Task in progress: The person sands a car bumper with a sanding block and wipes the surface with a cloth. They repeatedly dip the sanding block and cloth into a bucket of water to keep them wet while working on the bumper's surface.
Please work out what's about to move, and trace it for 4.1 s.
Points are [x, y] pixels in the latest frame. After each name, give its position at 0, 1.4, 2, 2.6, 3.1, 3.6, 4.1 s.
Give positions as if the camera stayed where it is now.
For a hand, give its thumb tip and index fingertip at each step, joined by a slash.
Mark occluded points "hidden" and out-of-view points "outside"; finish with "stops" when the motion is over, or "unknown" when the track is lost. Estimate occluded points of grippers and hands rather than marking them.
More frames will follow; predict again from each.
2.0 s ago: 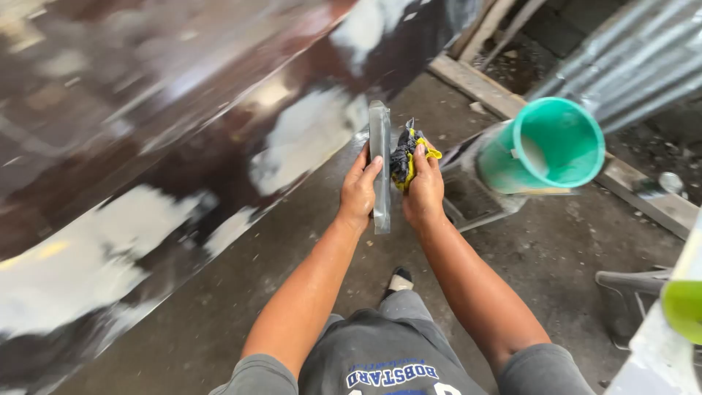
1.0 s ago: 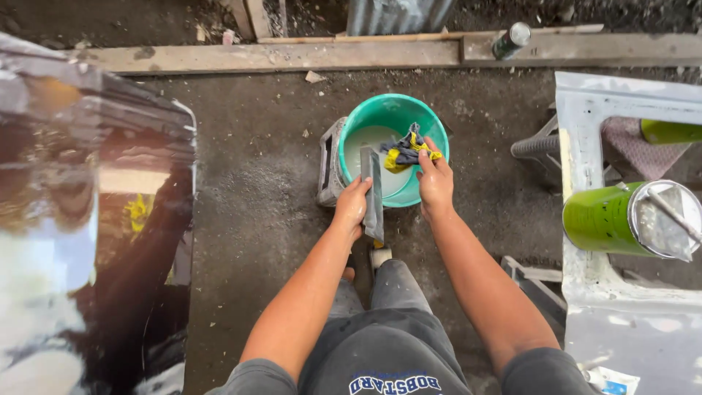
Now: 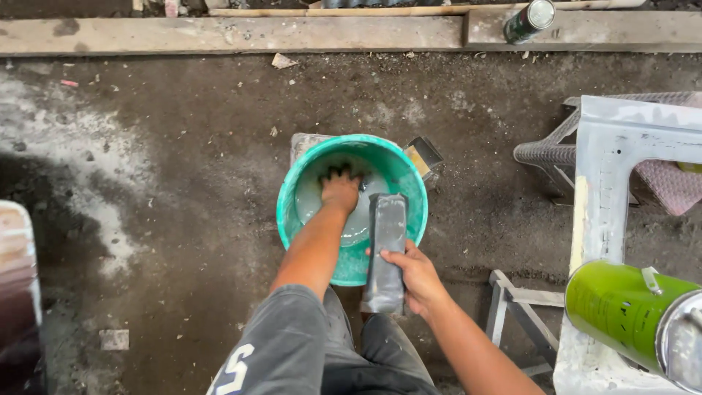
gray sanding block with yellow-backed sandpaper: [386, 252] [376, 251] outside outside outside outside outside
gray and yellow cloth: [342, 173] [362, 240] outside outside outside outside outside
left hand: [353, 188]/[359, 176] [357, 226]/[345, 216] outside outside outside outside outside
right hand: [384, 250]/[382, 241] [374, 233]/[360, 231] outside outside outside outside outside

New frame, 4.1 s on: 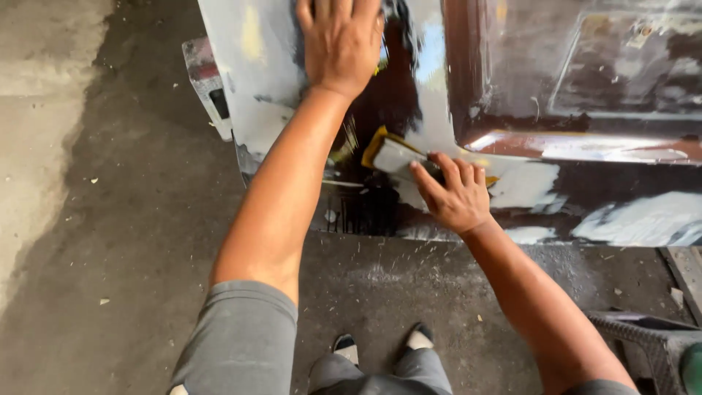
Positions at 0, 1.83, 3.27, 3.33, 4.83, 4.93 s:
gray sanding block with yellow-backed sandpaper: [422, 168] hidden [370, 71] [390, 9] [371, 116] [382, 35]
gray and yellow cloth: [371, 33] [265, 35] outside outside outside outside
left hand: [383, 18]/outside [279, 62]/[278, 37] outside outside outside [282, 5]/outside

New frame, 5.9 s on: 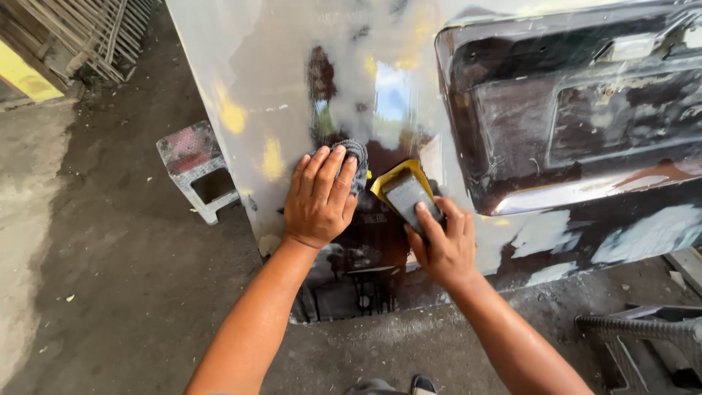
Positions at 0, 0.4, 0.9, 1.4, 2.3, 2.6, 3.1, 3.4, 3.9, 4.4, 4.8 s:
gray sanding block with yellow-backed sandpaper: [419, 208] [430, 102] [423, 59] [414, 112] [413, 134] [403, 139] [389, 193] [390, 200] [415, 205] [429, 53] [411, 112]
gray and yellow cloth: [350, 167] [345, 163] [343, 167] [341, 176] [343, 180] [342, 185] [334, 169] outside [419, 58] [362, 149] [336, 109]
left hand: [349, 186]/[352, 155] [346, 186]/[350, 157] [342, 185]/[338, 155] [345, 190]/[341, 161] [346, 195]/[345, 166] [345, 196]/[344, 167] [337, 175]/[337, 145] [318, 8]/outside [426, 54]/[424, 46] [373, 160]/[367, 139] [353, 127]/[348, 95]
right hand: [413, 212]/[424, 189] [412, 136]/[428, 100] [403, 90]/[423, 44] [400, 138]/[411, 100] [396, 157]/[414, 123] [391, 156]/[404, 123] [381, 205]/[391, 178] [380, 216]/[389, 192] [406, 222]/[413, 197] [407, 84]/[432, 34] [398, 134]/[410, 92]

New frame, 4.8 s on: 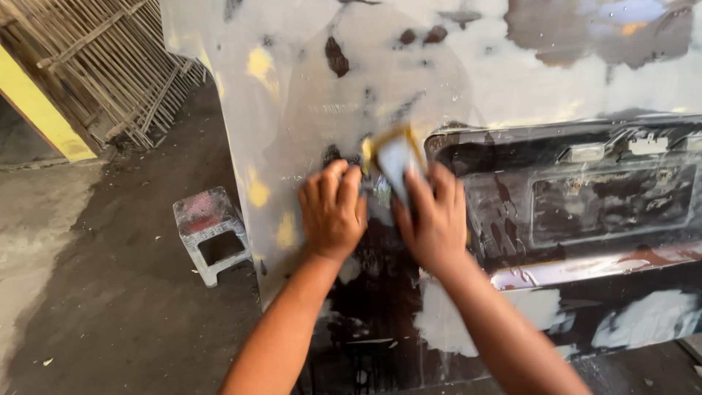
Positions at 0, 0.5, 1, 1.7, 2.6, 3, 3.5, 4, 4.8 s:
gray sanding block with yellow-backed sandpaper: [410, 184] [395, 285] [383, 238] [374, 266] [381, 170] [376, 188] [381, 243] [395, 265] [374, 182]
gray and yellow cloth: [346, 178] [332, 231] [331, 241] [318, 239] [318, 240] [318, 237] [317, 241] [318, 241] [322, 246]
left hand: [360, 193]/[357, 167] [336, 243]/[330, 218] [338, 251]/[336, 232] [324, 246]/[314, 227] [321, 249]/[311, 228] [320, 248]/[312, 227] [323, 247]/[313, 227] [326, 249]/[314, 228] [326, 256]/[318, 233]
right hand: [398, 202]/[409, 169] [393, 290]/[390, 269] [380, 248]/[383, 220] [372, 273]/[366, 250] [372, 195]/[373, 165] [374, 219]/[368, 189] [381, 260]/[374, 235] [391, 277]/[387, 253] [369, 208]/[367, 175]

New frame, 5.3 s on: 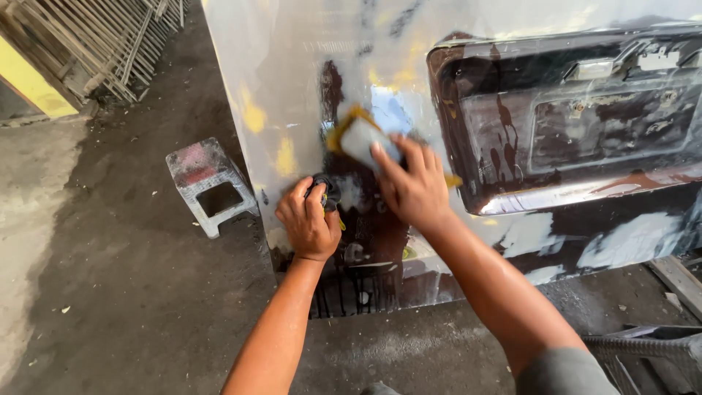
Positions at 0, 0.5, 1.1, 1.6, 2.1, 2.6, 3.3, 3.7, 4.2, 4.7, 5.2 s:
gray sanding block with yellow-backed sandpaper: [384, 156] [399, 207] [397, 205] [402, 222] [379, 178] [366, 129] [378, 214] [352, 163] [360, 164] [367, 184] [369, 212]
gray and yellow cloth: [327, 196] [327, 197] [325, 200] [327, 197] [328, 206] [323, 202] [311, 203] stops
left hand: [333, 209]/[321, 186] [334, 208]/[321, 185] [332, 206]/[320, 184] [335, 208]/[322, 186] [335, 207]/[326, 191] [326, 205]/[315, 189] [310, 202]/[299, 188] [301, 202]/[291, 189] stops
right hand: [384, 181]/[377, 151] [402, 219]/[392, 198] [398, 215]/[386, 196] [397, 232]/[391, 211] [380, 195]/[373, 170] [364, 159]/[357, 126] [380, 226]/[364, 204] [354, 188]/[339, 163] [359, 187]/[344, 162] [373, 205]/[353, 182] [372, 228]/[356, 205]

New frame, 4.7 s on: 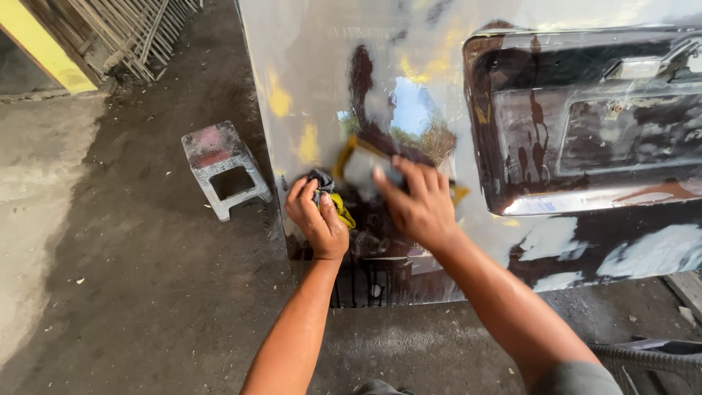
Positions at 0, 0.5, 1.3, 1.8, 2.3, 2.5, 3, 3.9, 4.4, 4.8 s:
gray sanding block with yellow-backed sandpaper: [389, 179] [389, 208] [386, 146] [388, 151] [382, 151] [390, 214] [391, 185] [391, 171] [394, 210] [393, 225]
right hand: [393, 201]/[376, 176] [391, 224]/[376, 200] [384, 176]/[374, 146] [385, 180]/[375, 152] [381, 177]/[368, 149] [390, 225]/[377, 203] [389, 204]/[379, 178] [392, 199]/[377, 172] [395, 228]/[380, 204] [394, 237]/[380, 215]

